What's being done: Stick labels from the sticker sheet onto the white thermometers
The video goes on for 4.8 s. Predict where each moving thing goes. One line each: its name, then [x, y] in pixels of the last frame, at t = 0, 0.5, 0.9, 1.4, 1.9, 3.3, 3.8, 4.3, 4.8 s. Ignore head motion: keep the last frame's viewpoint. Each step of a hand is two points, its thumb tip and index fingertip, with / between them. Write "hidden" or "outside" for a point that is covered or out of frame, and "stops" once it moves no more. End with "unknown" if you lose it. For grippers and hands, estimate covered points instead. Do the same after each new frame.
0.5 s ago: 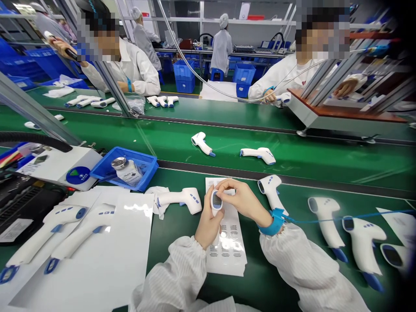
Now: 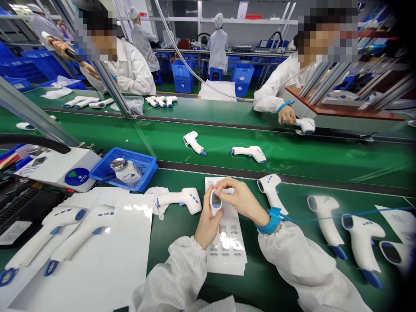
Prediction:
white thermometer with blue trim: [216, 205] [215, 207] [215, 207] [215, 208] [216, 211] [211, 186] [213, 139] stops
white thermometer with blue trim: [250, 153] [250, 153] [250, 153] [250, 153] [250, 153] [250, 153] [183, 144] [202, 214] [219, 225]
white thermometer with blue trim: hidden [300, 163] [300, 163] [300, 163] [300, 163] [300, 163] [300, 163] [243, 152] [286, 169]
left hand: [224, 206]/[211, 183] [220, 204]/[210, 186] [216, 204]/[209, 187] [218, 203]/[208, 188] [213, 199]/[209, 187] [216, 196]/[204, 180] [198, 199]/[197, 187] [213, 201]/[202, 178] [223, 211]/[207, 192]
right hand: [217, 192]/[218, 195] [217, 192]/[217, 195] [217, 192]/[217, 195] [212, 198]/[210, 190] [219, 187]/[213, 189] [214, 192]/[216, 179] [190, 146]/[194, 142] [218, 168]/[223, 153] [290, 175]/[278, 156]

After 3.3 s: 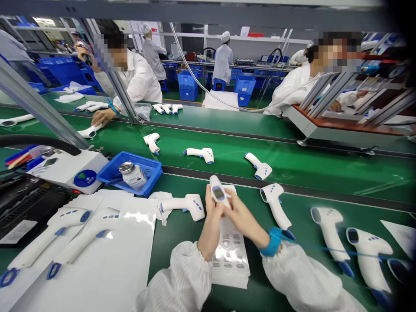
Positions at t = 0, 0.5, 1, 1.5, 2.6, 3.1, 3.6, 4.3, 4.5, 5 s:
white thermometer with blue trim: [218, 192] [221, 148] stops
white thermometer with blue trim: [200, 153] [190, 151] [205, 213] [217, 228] [219, 228] [227, 226] [222, 228] stops
white thermometer with blue trim: [259, 166] [259, 166] [248, 160] [290, 179] [304, 214] stops
left hand: [220, 202]/[209, 186] [203, 204]/[202, 193] [218, 207]/[207, 185] [227, 218]/[211, 198] [229, 215]/[213, 197] [230, 214]/[214, 195] [231, 219]/[214, 195] [229, 222]/[218, 195] [226, 221]/[217, 197] [223, 217]/[215, 198]
right hand: [218, 199]/[219, 186] [195, 152]/[199, 149] [222, 175]/[226, 160] [293, 185]/[281, 166] [234, 197]/[232, 198] [234, 241]/[234, 240] [224, 209]/[225, 212] [224, 206]/[223, 208] stops

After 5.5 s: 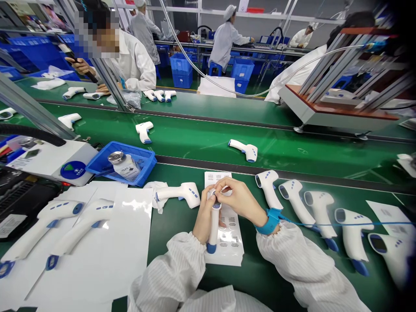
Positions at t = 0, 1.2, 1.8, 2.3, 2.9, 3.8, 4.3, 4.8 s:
white thermometer with blue trim: [214, 213] [216, 215] [220, 208] [235, 139] [231, 137] stops
white thermometer with blue trim: [244, 149] [244, 149] [244, 149] [244, 149] [191, 196] [219, 210] stops
left hand: [215, 194]/[215, 186] [216, 194]/[212, 183] [228, 218]/[212, 180] [228, 221]/[226, 196] [190, 191]/[188, 177] [227, 202]/[211, 181] stops
right hand: [218, 193]/[217, 195] [223, 195]/[228, 191] [213, 208]/[213, 186] [227, 147]/[236, 141] [204, 184]/[191, 170] [233, 215]/[231, 219] [229, 213]/[230, 215] [220, 190]/[221, 193]

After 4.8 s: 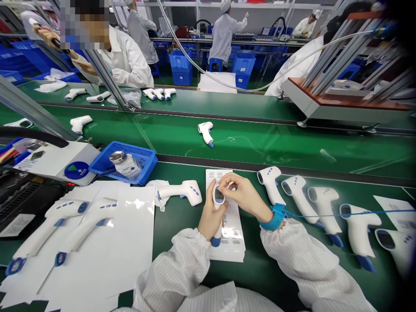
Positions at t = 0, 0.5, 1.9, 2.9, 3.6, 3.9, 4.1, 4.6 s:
white thermometer with blue trim: [218, 210] [218, 209] [218, 209] [215, 193] [215, 194] [224, 210] [224, 209] [219, 166]
left hand: [227, 201]/[215, 179] [227, 201]/[215, 179] [217, 189]/[217, 181] [219, 196]/[211, 179] [217, 193]/[211, 180] [232, 216]/[222, 183] [228, 218]/[219, 182] [200, 201]/[196, 170]
right hand: [220, 188]/[222, 190] [220, 188]/[221, 189] [221, 188]/[220, 189] [226, 196]/[227, 196] [228, 192]/[231, 185] [222, 193]/[221, 189] [221, 191]/[219, 189] [218, 175]/[218, 166]

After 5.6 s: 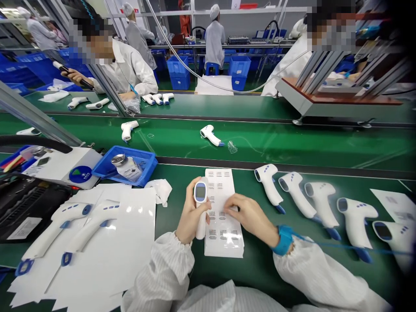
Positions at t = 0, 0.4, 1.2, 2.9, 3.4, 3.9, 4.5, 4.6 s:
white thermometer with blue trim: [201, 206] [210, 202] [214, 200] [213, 199] [213, 198] [209, 184] [216, 200] [217, 200]
left hand: [213, 199]/[199, 177] [219, 194]/[207, 178] [223, 196]/[213, 178] unknown
right hand: [226, 206]/[224, 206] [224, 209]/[220, 212] [221, 188]/[222, 189] [217, 183]/[217, 185] [221, 178]/[218, 181] [220, 190]/[224, 194] [219, 190]/[221, 178] [217, 190]/[217, 181]

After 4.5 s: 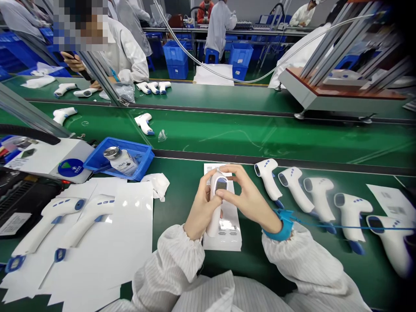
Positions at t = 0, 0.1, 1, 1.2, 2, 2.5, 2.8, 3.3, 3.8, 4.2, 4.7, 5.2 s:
white thermometer with blue trim: [217, 198] [218, 198] [223, 130] stops
white thermometer with blue trim: [268, 178] [268, 178] [268, 172] [268, 171] [211, 196] stops
left hand: [224, 192]/[215, 170] [227, 203]/[217, 171] [222, 201]/[217, 181] [219, 195]/[214, 180] [219, 190]/[205, 172] [220, 190]/[207, 172] [219, 189]/[205, 171] [221, 193]/[211, 171] stops
right hand: [220, 187]/[222, 174] [218, 186]/[217, 177] [234, 145]/[241, 133] [262, 179]/[273, 167] [227, 189]/[223, 192] [220, 176]/[218, 179] [225, 194]/[225, 194] [216, 180]/[217, 183] [216, 178]/[216, 181] stops

